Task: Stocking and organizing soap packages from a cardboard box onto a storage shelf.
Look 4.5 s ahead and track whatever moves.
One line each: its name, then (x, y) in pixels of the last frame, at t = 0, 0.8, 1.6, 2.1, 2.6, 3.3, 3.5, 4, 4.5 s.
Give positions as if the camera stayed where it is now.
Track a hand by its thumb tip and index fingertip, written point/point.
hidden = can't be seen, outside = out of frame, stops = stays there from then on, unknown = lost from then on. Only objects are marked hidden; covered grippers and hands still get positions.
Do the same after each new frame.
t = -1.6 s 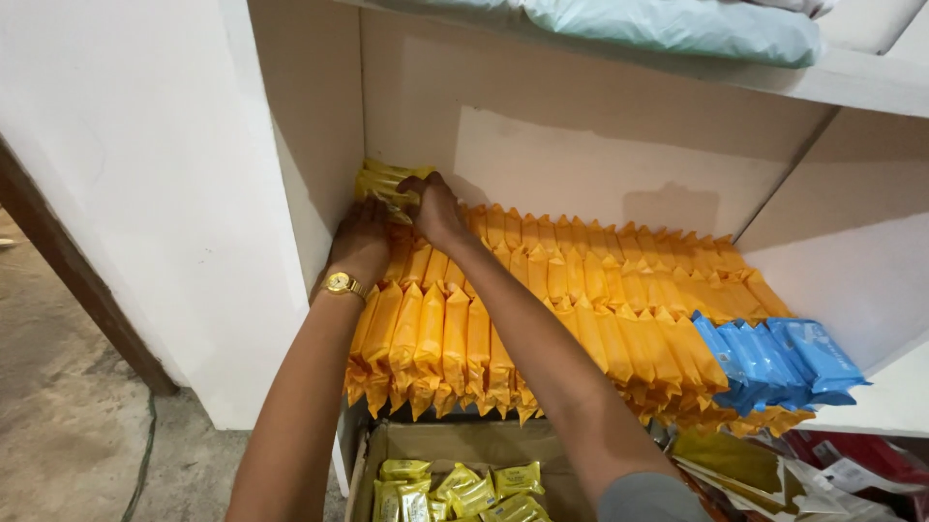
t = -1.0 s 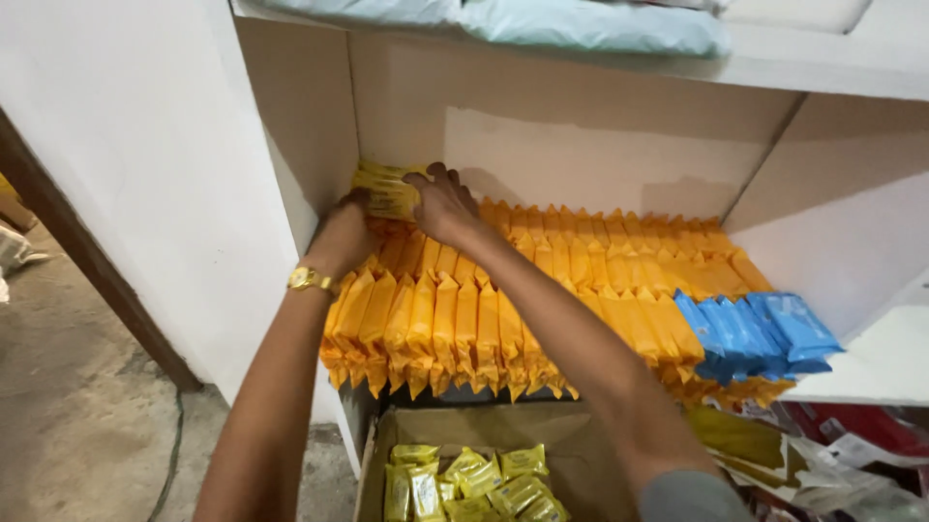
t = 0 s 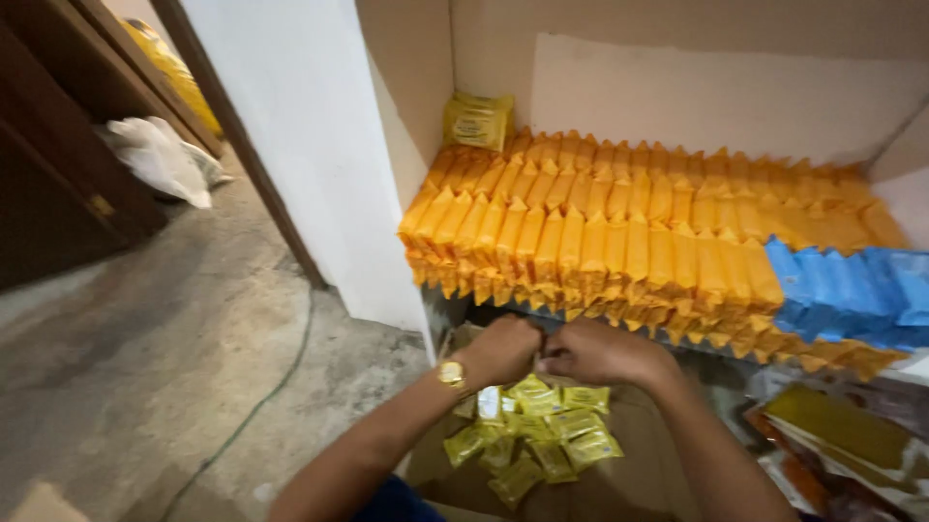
left hand: (525, 357)/(523, 359) (507, 404)/(501, 402) (496, 494)/(489, 484) (493, 466)/(487, 458) (476, 452)/(471, 445) (503, 480)/(501, 477) (500, 473)/(496, 471) (516, 439)/(508, 447) (539, 442)/(529, 449)
right hand: (546, 369)/(570, 373) (539, 429)/(536, 430) (555, 435)/(552, 433) (544, 441)/(539, 436) (551, 441)/(547, 434) (551, 462)/(546, 456) (545, 482)/(542, 466) (540, 476)/(532, 458) (536, 465)/(537, 465)

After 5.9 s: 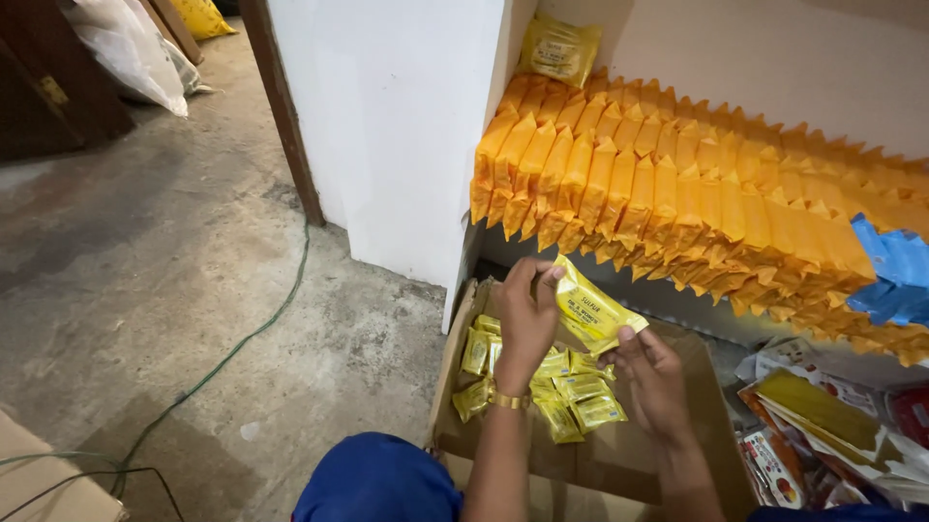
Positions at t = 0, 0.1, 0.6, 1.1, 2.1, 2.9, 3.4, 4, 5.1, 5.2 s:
yellow soap packet: (592, 307) (591, 309) (609, 316) (596, 273) (735, 99) (740, 99) (776, 86) (766, 115) (642, 51) (641, 56)
left hand: (564, 267)/(560, 276) (559, 268)/(562, 274) (598, 290)/(591, 284) (563, 252)/(566, 265) (687, 80)/(684, 73) (692, 71)/(690, 70) (737, 46)/(718, 51) (714, 83)/(697, 78) (567, 87)/(575, 77) (568, 97)/(570, 91)
right hand: (625, 332)/(607, 328) (627, 331)/(605, 327) (644, 332)/(618, 324) (633, 289)/(615, 279) (777, 111)/(745, 105) (788, 107)/(748, 110) (794, 112)/(773, 98) (774, 145)/(784, 109) (656, 60)/(669, 41) (658, 62)/(669, 46)

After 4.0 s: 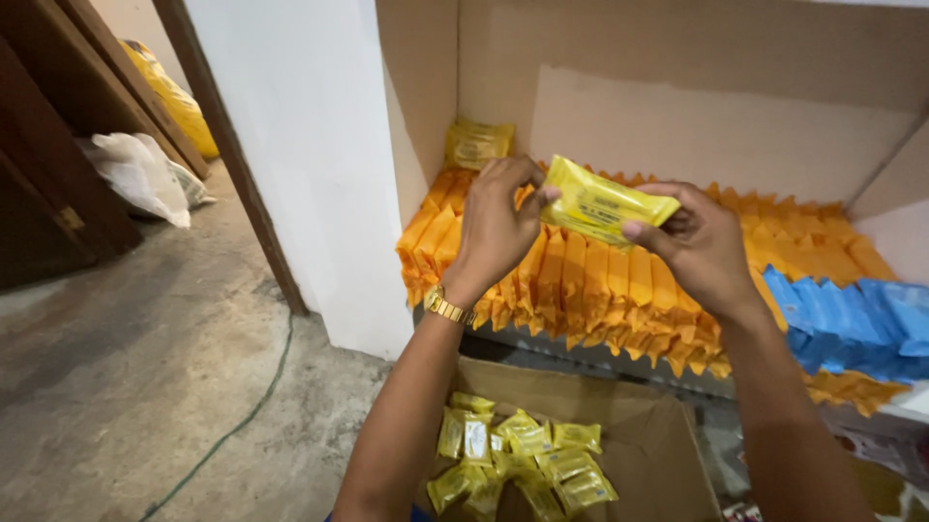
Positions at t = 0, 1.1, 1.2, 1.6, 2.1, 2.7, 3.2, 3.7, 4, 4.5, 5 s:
yellow soap packet: (604, 204) (552, 141) (555, 143) (544, 144) (550, 146) (553, 150) (542, 144) (542, 144) (542, 144) (542, 144) hidden
left hand: (554, 184)/(540, 181) (478, 182)/(485, 173) (484, 190)/(486, 183) (502, 176)/(502, 175) (529, 159)/(534, 141) (529, 154)/(537, 133) (538, 203)/(555, 189) (557, 410)/(564, 405) (535, 411)/(534, 410) (509, 471)/(501, 475) (507, 483)/(501, 486)
right hand: (630, 225)/(637, 192) (566, 145)/(574, 129) (572, 146)/(578, 132) (568, 147)/(565, 135) (565, 148)/(561, 137) (573, 161)/(568, 132) (584, 212)/(576, 201) (590, 419)/(602, 417) (579, 450)/(560, 420) (599, 482)/(580, 463) (584, 406)/(583, 403)

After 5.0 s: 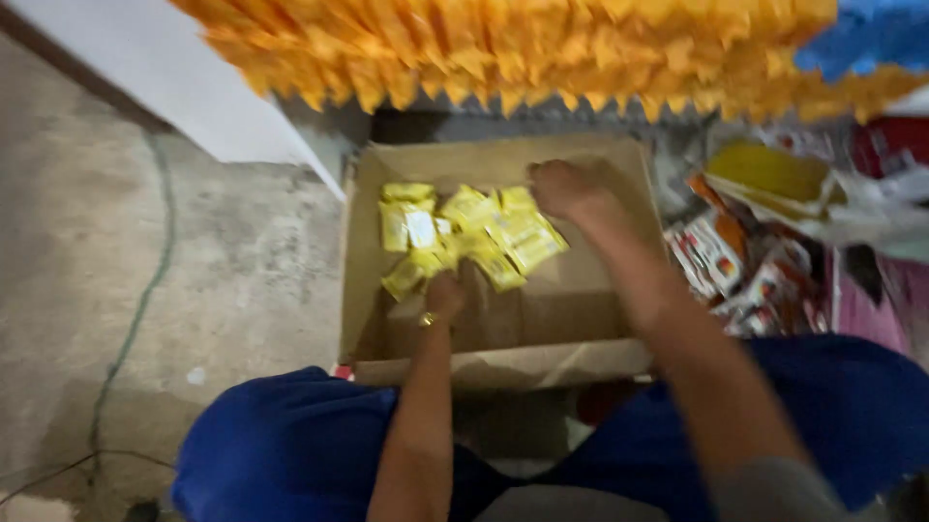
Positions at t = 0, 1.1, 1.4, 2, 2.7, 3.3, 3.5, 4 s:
yellow soap packet: (496, 268) (485, 273) (479, 288) (493, 228) (479, 242) (475, 248) (475, 248) (476, 241)
left hand: (464, 282)/(459, 285) (468, 300)/(471, 295) (468, 301)/(470, 298) (461, 252)/(462, 251) (456, 244)/(455, 244) (446, 242)/(445, 243) (442, 242)/(445, 241) (466, 260)/(464, 248)
right hand: (534, 193)/(532, 188) (497, 288)/(501, 260) (485, 295)/(477, 270) (501, 223)/(496, 230) (502, 225)/(492, 228) (496, 228)/(492, 227) (496, 226)/(492, 227) (502, 231)/(497, 232)

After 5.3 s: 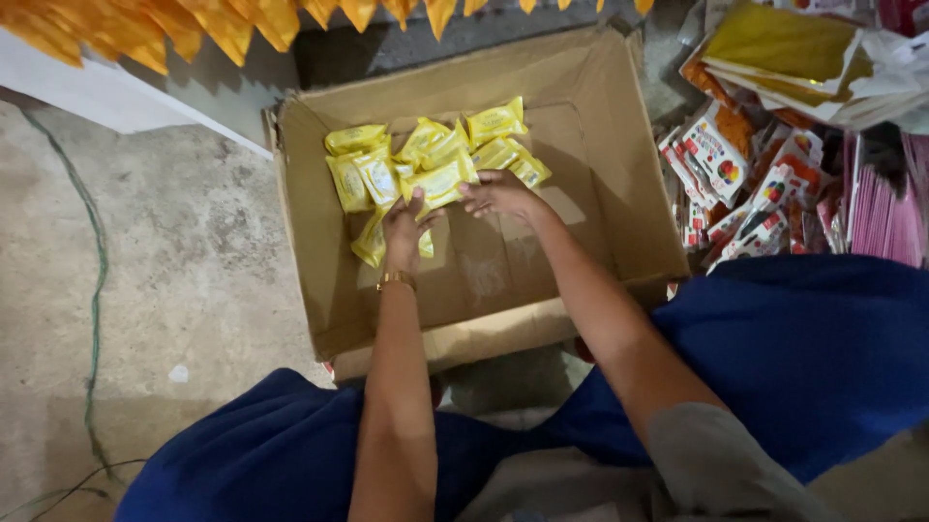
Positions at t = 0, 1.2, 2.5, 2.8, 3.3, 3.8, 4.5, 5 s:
yellow soap packet: (441, 183) outside outside outside outside outside outside outside
left hand: (417, 186)/(425, 190) outside outside outside outside outside outside outside
right hand: (461, 186)/(461, 188) outside outside outside outside outside unknown

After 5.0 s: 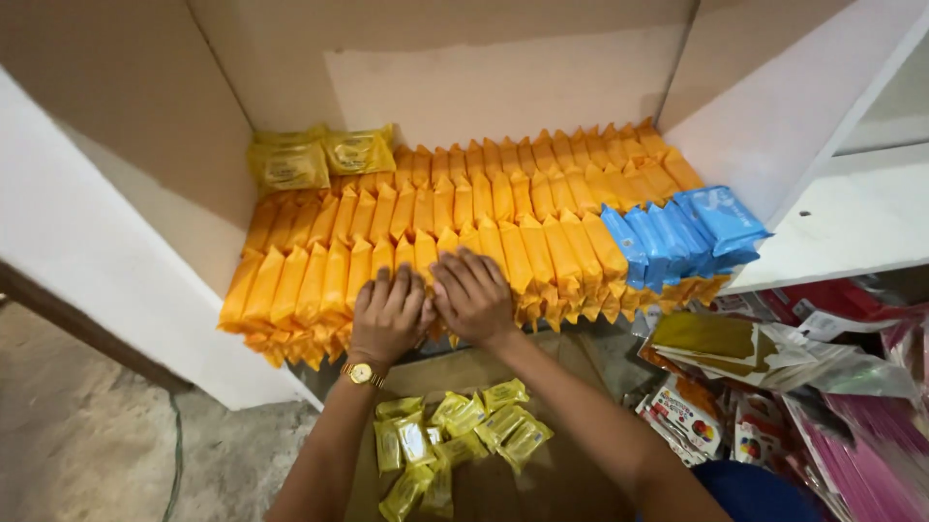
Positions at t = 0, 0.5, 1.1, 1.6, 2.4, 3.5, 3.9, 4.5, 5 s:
left hand: (426, 295)/(415, 272) (429, 293)/(415, 272) (386, 371)/(384, 381) (454, 472)/(452, 449) (457, 483)/(455, 457) (457, 443)/(450, 451) (450, 440)/(445, 448) (447, 450)/(449, 441) (462, 446)/(450, 433)
right hand: (438, 280)/(437, 262) (442, 283)/(438, 265) (419, 395)/(445, 399) (486, 445)/(486, 446) (477, 455)/(464, 435) (483, 419)/(481, 442) (479, 417)/(478, 433) (488, 431)/(482, 423) (481, 433)/(470, 404)

